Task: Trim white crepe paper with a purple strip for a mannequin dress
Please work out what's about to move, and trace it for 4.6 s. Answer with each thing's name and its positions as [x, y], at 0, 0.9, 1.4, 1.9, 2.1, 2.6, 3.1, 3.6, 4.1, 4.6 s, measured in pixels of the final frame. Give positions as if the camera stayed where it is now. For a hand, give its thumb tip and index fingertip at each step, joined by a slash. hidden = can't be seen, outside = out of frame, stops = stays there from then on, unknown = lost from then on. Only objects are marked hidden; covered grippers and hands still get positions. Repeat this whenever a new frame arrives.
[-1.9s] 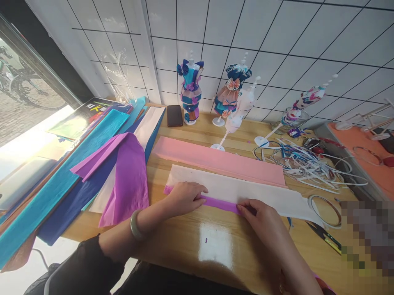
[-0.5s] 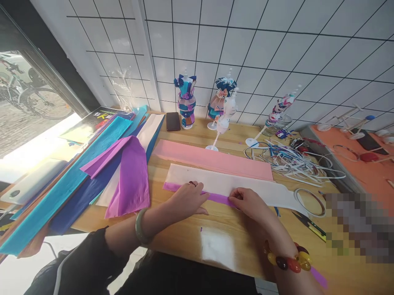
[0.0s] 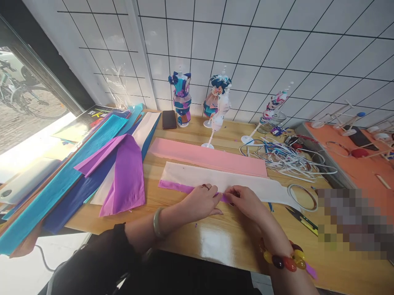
narrow purple paper strip: [224, 197] [217, 208] [218, 206] [218, 206] [219, 206] [219, 206] [219, 203] [220, 205] [226, 198] [226, 200]
thin white tape backing strip: hidden [232, 201] [243, 199] [306, 209] [304, 208] [297, 201] stops
left hand: [222, 215]/[217, 197] [222, 213]/[218, 197] [222, 211]/[220, 197] [222, 213]/[220, 196] [222, 214]/[220, 196] [221, 211]/[220, 197] [220, 208]/[217, 198] [214, 208]/[219, 197] [222, 215]/[220, 197] [218, 215]/[215, 199]
right hand: [227, 194]/[226, 197] [240, 208]/[238, 210] [256, 207]/[254, 210] [331, 221]/[329, 221] unknown

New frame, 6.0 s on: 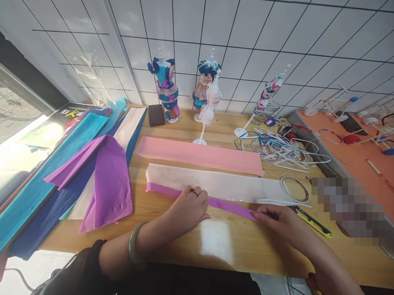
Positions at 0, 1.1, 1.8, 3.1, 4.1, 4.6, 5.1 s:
narrow purple paper strip: [211, 202] [211, 200] [211, 200] [198, 197] [206, 198] [208, 198] [237, 203]
thin white tape backing strip: [289, 203] [289, 203] [289, 203] [289, 203] [287, 199] [312, 205] [314, 211]
left hand: [208, 218]/[203, 202] [208, 216]/[202, 201] [208, 217]/[202, 201] [242, 223]/[231, 203] [253, 222]/[248, 202] [249, 224]/[247, 203] [239, 229]/[238, 198]
right hand: [254, 212]/[257, 223] [253, 202]/[258, 211] [253, 202]/[260, 212] [253, 201]/[261, 212] [262, 196]/[259, 201] [297, 207]/[295, 214] [301, 213]/[299, 219]

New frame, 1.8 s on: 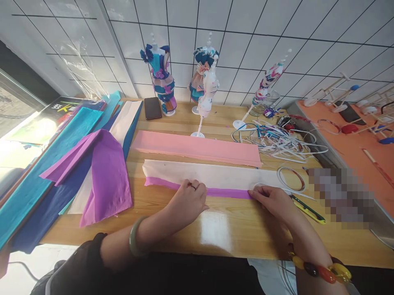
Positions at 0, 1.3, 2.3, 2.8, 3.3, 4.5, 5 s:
narrow purple paper strip: [209, 192] [196, 189] [205, 190] [206, 190] [234, 194] [205, 197] [204, 197]
thin white tape backing strip: [292, 192] [292, 192] [282, 188] [306, 193] [308, 198] [303, 203] [311, 200]
left hand: [207, 208]/[201, 193] [239, 213]/[229, 194] [250, 212]/[245, 193] [246, 214]/[244, 193] [236, 218]/[236, 189] [243, 242]/[237, 199] [243, 241]/[237, 199]
right hand: [250, 192]/[257, 202] [250, 191]/[258, 202] [259, 186]/[257, 191] [293, 196]/[291, 202] [297, 202]/[295, 207] [289, 207]/[284, 210] [321, 206]/[317, 209]

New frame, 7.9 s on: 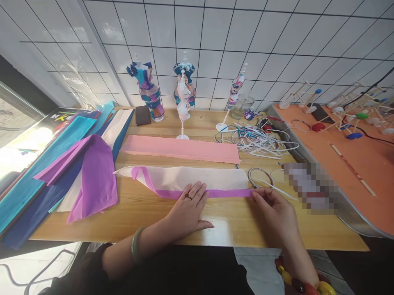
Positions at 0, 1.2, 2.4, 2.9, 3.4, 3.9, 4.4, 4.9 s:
narrow purple paper strip: [179, 194] [167, 197] [197, 197] stops
white crepe paper sheet: hidden [179, 179] [174, 181] [172, 180] stops
thin white tape backing strip: [281, 191] [281, 191] [281, 191] [281, 191] [278, 178] [272, 181] stops
right hand: [254, 193]/[254, 192] [249, 209]/[249, 198] [233, 187]/[232, 184] [233, 180]/[233, 186] [250, 185]/[249, 188] [250, 183]/[253, 189] [233, 188]/[236, 186] [234, 189]/[237, 187]

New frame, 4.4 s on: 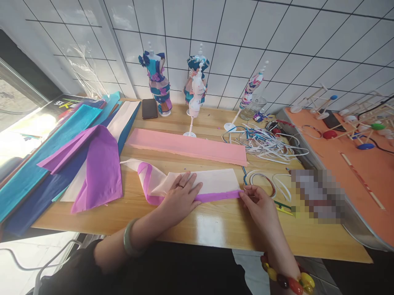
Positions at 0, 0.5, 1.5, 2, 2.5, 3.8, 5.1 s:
narrow purple paper strip: [200, 197] [201, 197] [200, 198] [199, 197] [198, 198] [167, 199] [222, 198]
white crepe paper sheet: [175, 178] [176, 178] [175, 177] [174, 178] [173, 178] [183, 182] [182, 181]
left hand: [200, 201]/[202, 185] [200, 201]/[202, 185] [199, 201]/[201, 185] [198, 201]/[200, 185] [198, 201]/[200, 185] [235, 212]/[237, 188] [227, 192]/[231, 173]
right hand: [240, 191]/[243, 189] [241, 191]/[244, 189] [243, 193]/[245, 190] [241, 191]/[242, 188] [243, 196]/[243, 190] [244, 201]/[244, 195] [244, 190]/[242, 199]

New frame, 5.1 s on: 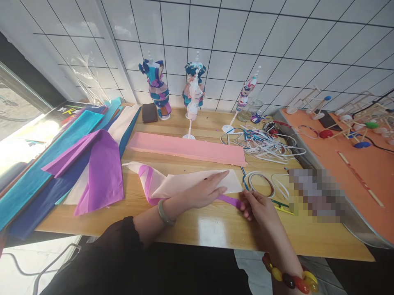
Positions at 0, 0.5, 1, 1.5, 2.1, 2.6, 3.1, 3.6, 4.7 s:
narrow purple paper strip: [222, 198] [218, 196] [219, 199] [208, 197] [209, 197] [214, 198] stops
left hand: [226, 192]/[230, 173] [211, 190]/[226, 172] [214, 191]/[230, 174] [212, 200]/[222, 182] [214, 201]/[223, 190] [213, 201]/[218, 199] [213, 201]/[216, 200] stops
right hand: [243, 190]/[242, 199] [238, 202]/[239, 207] [242, 201]/[238, 201] [244, 200]/[241, 199] [242, 195]/[242, 200] [242, 193]/[244, 203] [241, 192]/[244, 202] [242, 192]/[245, 201] [227, 211]/[224, 200]

